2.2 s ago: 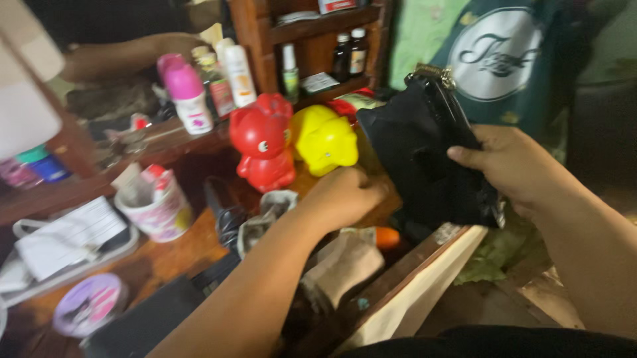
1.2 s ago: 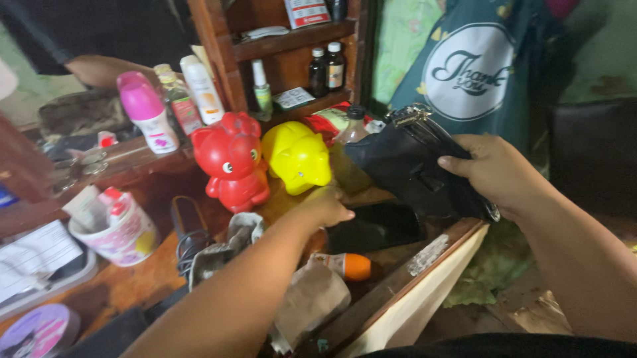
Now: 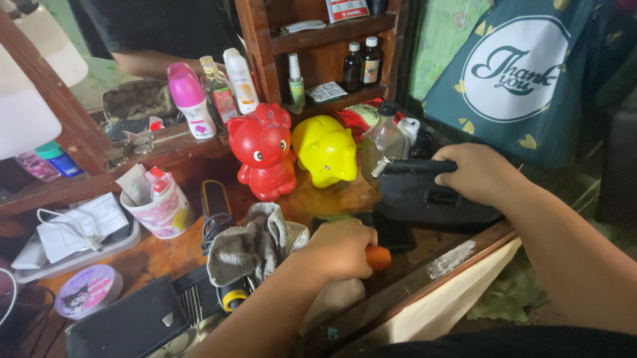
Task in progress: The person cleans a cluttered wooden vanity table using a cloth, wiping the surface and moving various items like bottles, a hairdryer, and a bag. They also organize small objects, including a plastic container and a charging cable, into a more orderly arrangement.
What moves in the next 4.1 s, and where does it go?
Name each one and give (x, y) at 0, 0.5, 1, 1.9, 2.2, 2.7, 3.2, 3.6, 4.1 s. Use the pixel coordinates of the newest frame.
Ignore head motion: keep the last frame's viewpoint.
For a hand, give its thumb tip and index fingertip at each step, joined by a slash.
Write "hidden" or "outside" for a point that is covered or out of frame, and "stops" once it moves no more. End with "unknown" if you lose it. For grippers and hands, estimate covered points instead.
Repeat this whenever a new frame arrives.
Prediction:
black clutch bag: (433, 195) (411, 186) (411, 186) (411, 186) (411, 186) (411, 186) (411, 186) (419, 185) (431, 214)
orange-capped roll-on deodorant: (368, 259) (355, 197) (220, 195) (155, 134) (158, 130) (167, 117) stops
left hand: (368, 274)/(371, 247) (360, 222)/(348, 193) (189, 232)/(174, 195) (45, 231)/(22, 209) (46, 224)/(30, 206) (76, 231)/(78, 225) (203, 219)/(205, 217) (323, 188)/(318, 193) (441, 140)/(426, 125)
right hand: (438, 181)/(434, 170) (402, 155)/(402, 146) (179, 220)/(176, 178) (114, 140)/(103, 113) (127, 124)/(102, 108) (194, 174)/(217, 176) (370, 176)/(374, 156) (421, 193)/(434, 147) (456, 215)/(459, 193)

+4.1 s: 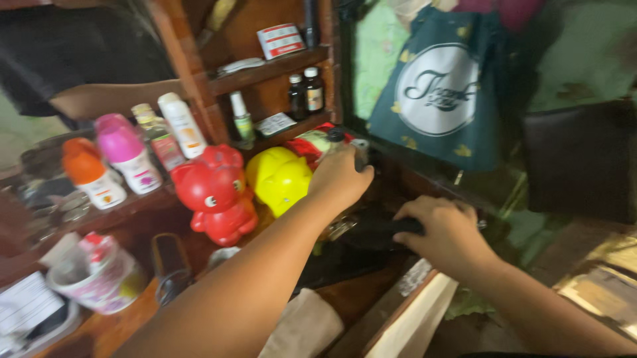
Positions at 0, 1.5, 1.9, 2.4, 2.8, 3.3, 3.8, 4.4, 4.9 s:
black clutch bag: (383, 237) (358, 220) (378, 194) (428, 178) (410, 179) (386, 181) (277, 310) stops
left hand: (372, 167)/(356, 154) (240, 216)/(221, 202) (313, 176)/(304, 174) (394, 164)/(371, 165) (424, 190)/(416, 199) (397, 198)/(385, 208) (295, 227)/(302, 258) outside outside
right hand: (399, 240)/(398, 217) (367, 204)/(369, 194) (390, 184)/(395, 173) (439, 169)/(445, 152) (418, 176)/(415, 163) (396, 186)/(388, 160) (309, 255)/(297, 242) outside (152, 334)/(152, 325)

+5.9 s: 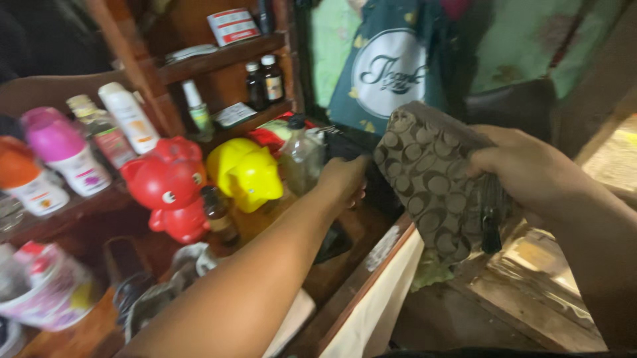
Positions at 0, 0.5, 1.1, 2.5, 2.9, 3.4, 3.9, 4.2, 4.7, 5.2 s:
black clutch bag: (370, 179) (362, 191) (344, 205) stops
brown patterned pouch: (438, 184) (443, 173) (361, 177) hidden (348, 171) stops
clear glass bottle with black cap: (301, 159) (301, 159) (301, 159) (301, 162) (294, 153) (271, 138) (188, 173) (35, 244) outside (13, 337)
white and gray flashlight: (324, 131) (324, 131) (324, 131) (309, 130) (303, 128) (292, 124) (224, 133) (132, 188) (61, 318) (80, 312)
left hand: (370, 154)/(365, 181) (368, 162)/(356, 179) (338, 169)/(327, 182) (299, 132)/(282, 119) (288, 123)/(268, 114) (238, 89)/(225, 88) (100, 113)/(91, 115) outside outside outside
right hand: (466, 164)/(445, 142) (456, 154)/(435, 147) (368, 166)/(359, 156) (316, 131)/(309, 120) (306, 130)/(295, 124) (285, 135)/(276, 119) (208, 110)/(198, 95) (101, 168)/(89, 135) (10, 335)/outside (75, 289)/(63, 262)

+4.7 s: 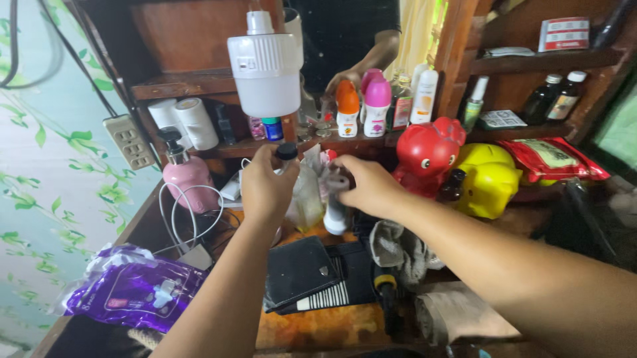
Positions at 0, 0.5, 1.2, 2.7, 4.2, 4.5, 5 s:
black clutch bag: (572, 224) (572, 224) outside (449, 246) stops
black smartphone: hidden hidden hidden (544, 205) (235, 303) (240, 267) (240, 267)
gray cloth: (400, 249) (400, 249) (400, 249) (400, 249) (400, 249) (400, 249) (415, 242)
left hand: (297, 160)/(284, 151) (305, 161)/(282, 144) (625, 239)/(585, 249) (572, 242)/(525, 183) (251, 246)/(216, 226) (285, 206)/(255, 178) (291, 193)/(265, 177)
right hand: (338, 197)/(336, 167) (384, 192)/(384, 172) outside outside/(636, 198) (312, 257)/(314, 243) (315, 227)/(312, 218) (414, 219)/(415, 214)

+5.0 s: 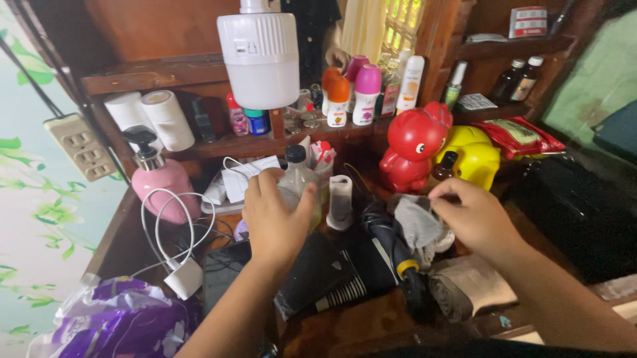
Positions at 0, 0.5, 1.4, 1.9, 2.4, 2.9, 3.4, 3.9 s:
black leather wallet: (314, 273) (321, 265) (260, 234) (249, 224) (377, 220) (449, 218) (517, 227) (576, 236)
black and white striped pouch: (358, 276) (358, 276) (358, 298) (371, 208) (605, 192) (605, 230) (618, 239) outside
left hand: (312, 190)/(280, 175) (340, 265)/(308, 233) (227, 218)/(241, 209) (244, 211)/(272, 198) (382, 204)/(403, 197) (453, 195)/(471, 201) (496, 198)/(504, 205) (530, 217)/(514, 219)
right hand: (434, 205)/(432, 200) (411, 231)/(405, 219) (342, 278)/(335, 256) (391, 188)/(397, 170) (630, 162)/outside (586, 202)/(580, 188) (587, 202)/(600, 177) (590, 246)/(585, 230)

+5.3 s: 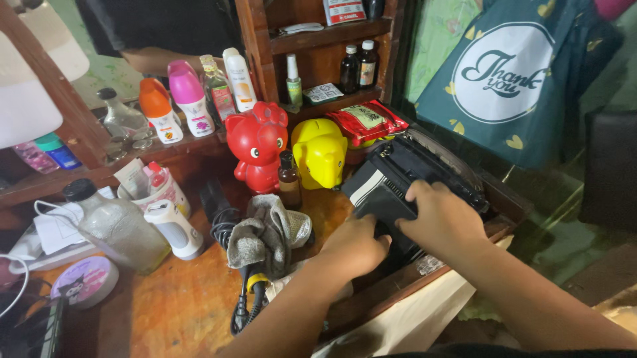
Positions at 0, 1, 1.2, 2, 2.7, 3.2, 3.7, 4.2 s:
gray cloth: (263, 235) (268, 228) (272, 220) (279, 220) (286, 222) (169, 247) (142, 264) (175, 329)
small white knit cloth: (298, 228) (300, 227) (306, 225) (343, 198) (337, 193) stops
beige folded cloth: (304, 288) (304, 288) (304, 288) (304, 288) (304, 288) (302, 294) (293, 253) (304, 217)
left hand: (388, 239)/(372, 225) (264, 242)/(261, 231) (287, 244)/(286, 227) (295, 238)/(279, 220) (279, 232)/(265, 229) (158, 257)/(151, 235) (133, 268)/(144, 242) (247, 199)/(264, 213)
right hand: (400, 224)/(414, 199) (302, 230)/(310, 216) (300, 237)/(298, 224) (354, 176)/(356, 155) (316, 255)/(314, 242) (286, 316)/(280, 295) (256, 249)/(250, 243) (297, 203)/(280, 211)

